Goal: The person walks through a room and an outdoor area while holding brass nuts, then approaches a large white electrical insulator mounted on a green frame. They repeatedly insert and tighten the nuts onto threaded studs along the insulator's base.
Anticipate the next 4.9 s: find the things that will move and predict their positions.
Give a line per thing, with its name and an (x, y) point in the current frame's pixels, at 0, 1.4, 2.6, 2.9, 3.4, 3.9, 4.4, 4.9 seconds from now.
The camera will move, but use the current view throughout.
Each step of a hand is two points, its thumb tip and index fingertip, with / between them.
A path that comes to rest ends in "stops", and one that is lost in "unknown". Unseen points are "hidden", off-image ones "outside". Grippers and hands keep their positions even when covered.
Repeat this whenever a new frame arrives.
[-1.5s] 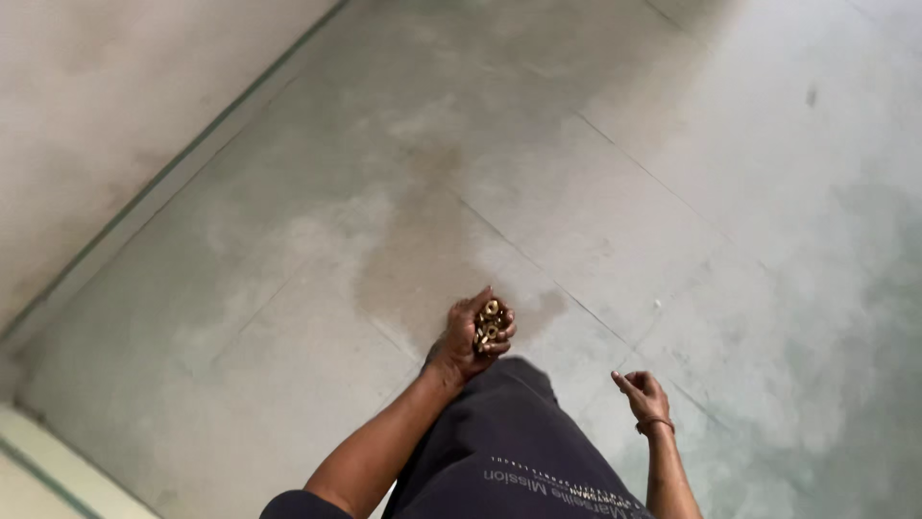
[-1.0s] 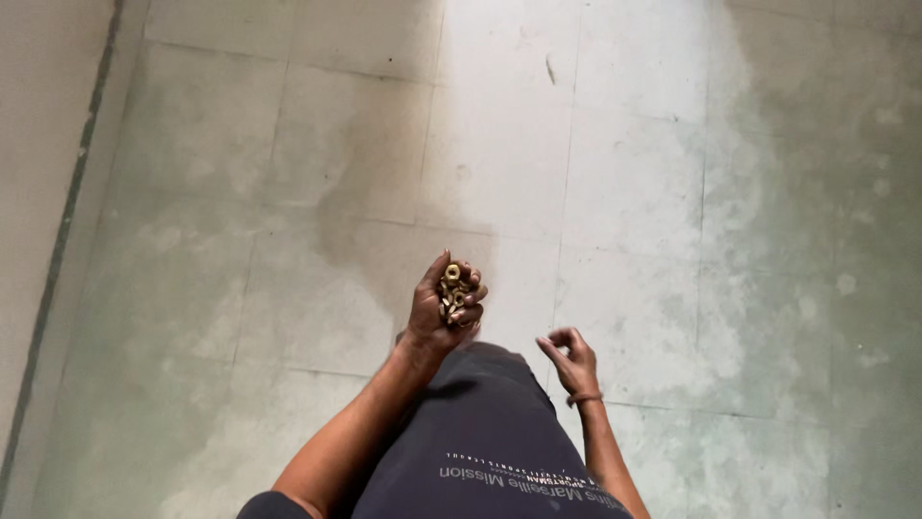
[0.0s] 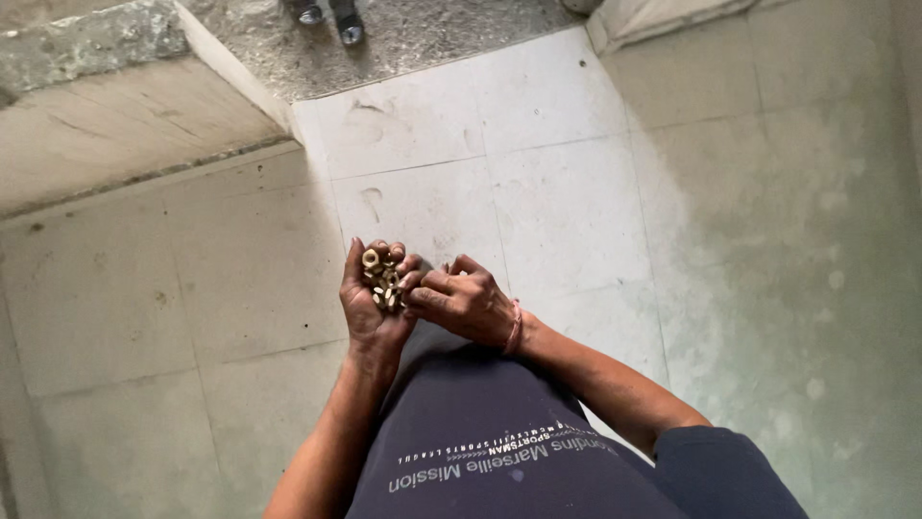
handful of brass nuts: (383, 280) outside outside outside outside outside outside outside
left hand: (356, 241)/(381, 255) outside outside outside outside outside outside outside
right hand: (412, 312)/(411, 299) outside outside outside outside outside outside outside

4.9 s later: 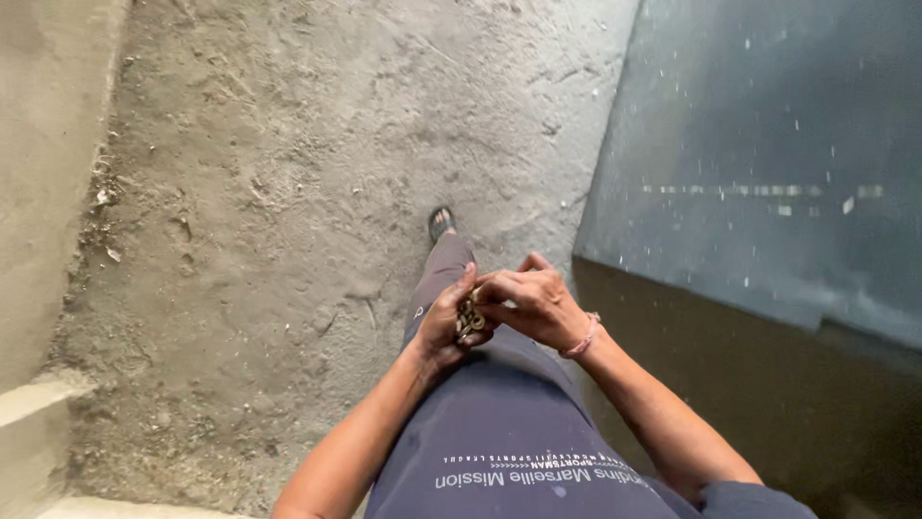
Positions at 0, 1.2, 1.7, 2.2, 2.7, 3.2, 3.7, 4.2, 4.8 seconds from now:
handful of brass nuts: (470, 320) outside outside outside outside outside outside outside outside
single brass nut: (475, 296) outside outside outside hidden hidden hidden hidden outside
left hand: (466, 266)/(492, 289) outside outside outside outside outside outside outside outside
right hand: (485, 311)/(485, 299) outside outside outside outside outside outside outside outside

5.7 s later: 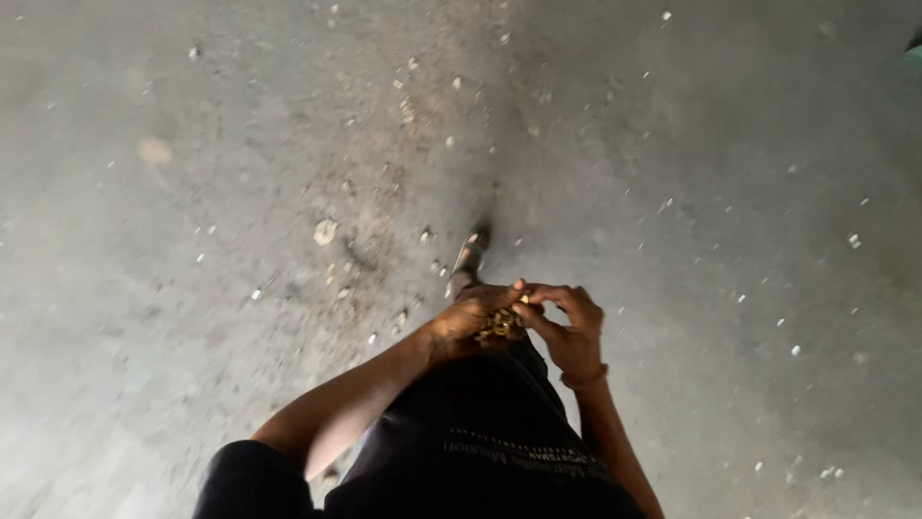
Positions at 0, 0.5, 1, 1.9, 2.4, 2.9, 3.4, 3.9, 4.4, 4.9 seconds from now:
handful of brass nuts: (498, 324) outside outside outside outside outside outside outside outside outside
single brass nut: (524, 298) outside outside outside outside outside outside outside outside outside
left hand: (521, 278)/(531, 310) outside outside outside outside outside outside outside outside outside
right hand: (517, 308)/(534, 297) outside outside outside outside outside outside outside outside outside

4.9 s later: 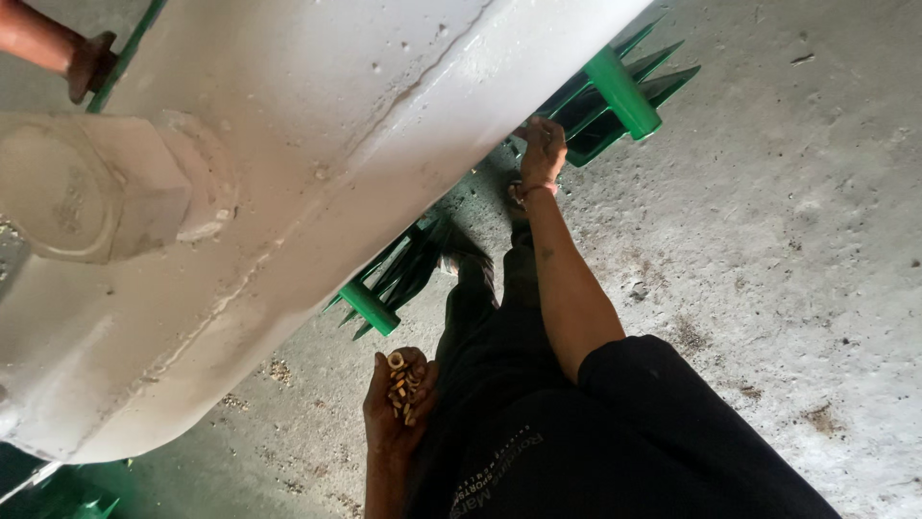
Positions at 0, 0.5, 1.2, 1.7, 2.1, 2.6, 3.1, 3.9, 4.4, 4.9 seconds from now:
handful of brass nuts: (402, 388) (432, 473) outside outside outside outside outside outside outside outside
single brass nut: (546, 97) (540, 219) (529, 281) (522, 362) (523, 368) (519, 352) (516, 368) (516, 396) (516, 410) (516, 406)
left hand: (373, 352)/(410, 361) (404, 441)/(439, 449) outside outside outside outside outside outside outside outside
right hand: (533, 118)/(535, 117) (532, 210)/(543, 202) (546, 255)/(526, 267) (500, 355)/(525, 328) (502, 371)/(517, 348) (546, 318)/(578, 318) (526, 345)/(549, 331) (545, 362)/(565, 358) (526, 381)/(547, 372) (536, 382)/(555, 373)

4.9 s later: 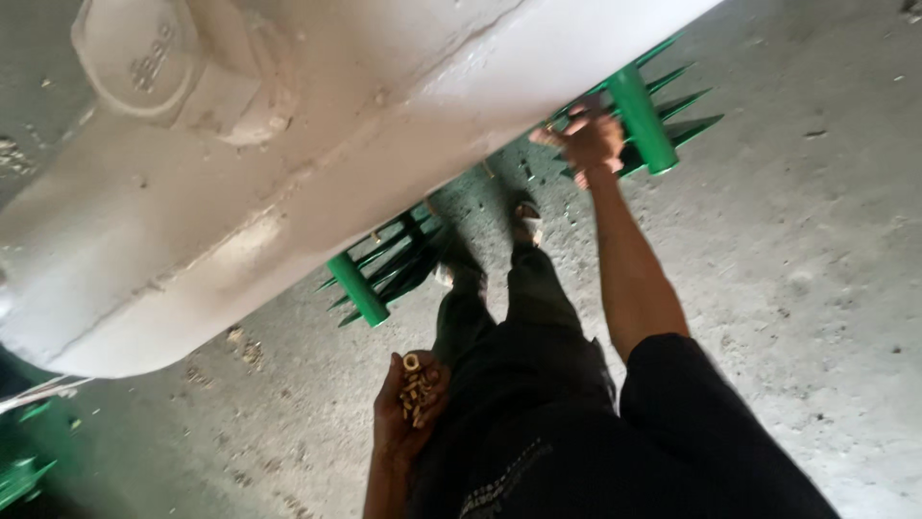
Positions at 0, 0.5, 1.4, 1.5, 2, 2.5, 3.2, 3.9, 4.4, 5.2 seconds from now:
handful of brass nuts: (416, 391) (415, 408) (384, 404) (380, 395) (380, 390) (356, 434) (364, 456) (360, 479) (363, 488) (370, 492)
single brass nut: (550, 125) (546, 142) (524, 184) (520, 191) stops
single brass nut: hidden hidden (355, 408) (352, 402) (369, 431) (519, 257) (508, 284) (503, 300) (500, 311) (500, 299)
left hand: (391, 354)/(428, 364) (389, 371)/(424, 383) (370, 365)/(400, 378) (370, 355)/(399, 367) (376, 352)/(398, 365) (350, 398)/(378, 408) (355, 418)/(380, 429) (351, 444)/(373, 454) (353, 453)/(377, 463) (359, 457)/(385, 466)
right hand: (577, 122)/(604, 115) (549, 143)/(581, 135) (416, 329)/(414, 316) (391, 366)/(387, 350) (408, 362)/(411, 351) (516, 242)/(531, 236) (514, 257)/(503, 266) (506, 277)/(511, 272) (506, 284)/(508, 276) (491, 281)/(494, 280)

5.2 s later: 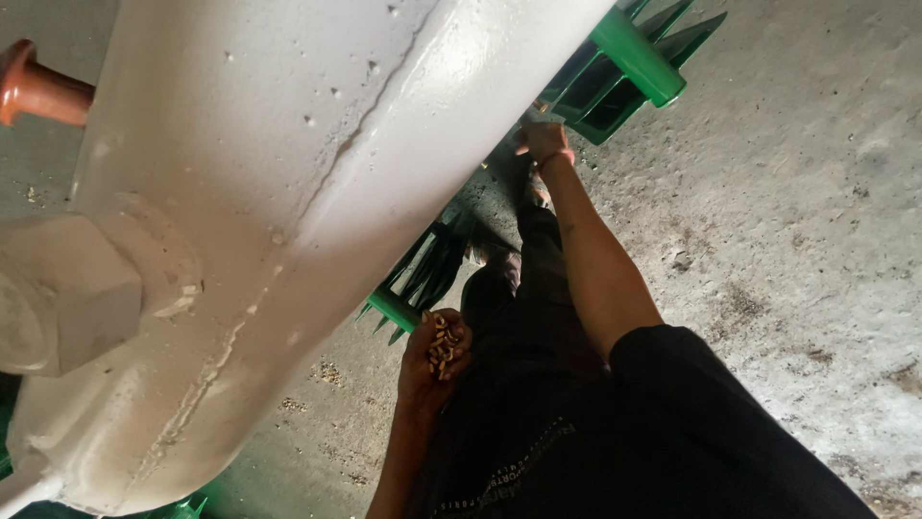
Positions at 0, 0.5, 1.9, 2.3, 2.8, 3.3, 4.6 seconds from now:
handful of brass nuts: (444, 347) (441, 352) (447, 368) (447, 371) (439, 373) (418, 403) (423, 408)
single brass nut: hidden hidden hidden hidden (451, 321) (497, 161) hidden
left hand: (420, 313)/(453, 317) (418, 317)/(449, 324) (422, 337)/(456, 337) (423, 337)/(455, 337) (417, 341)/(452, 342) (398, 366)/(431, 370) (404, 372)/(437, 375)
right hand: (524, 121)/(527, 122) (520, 153)/(545, 131) (587, 87)/(608, 81) (459, 317)/(450, 300) (463, 312)/(453, 291) (493, 168)/(505, 156) (481, 210)/(493, 189)

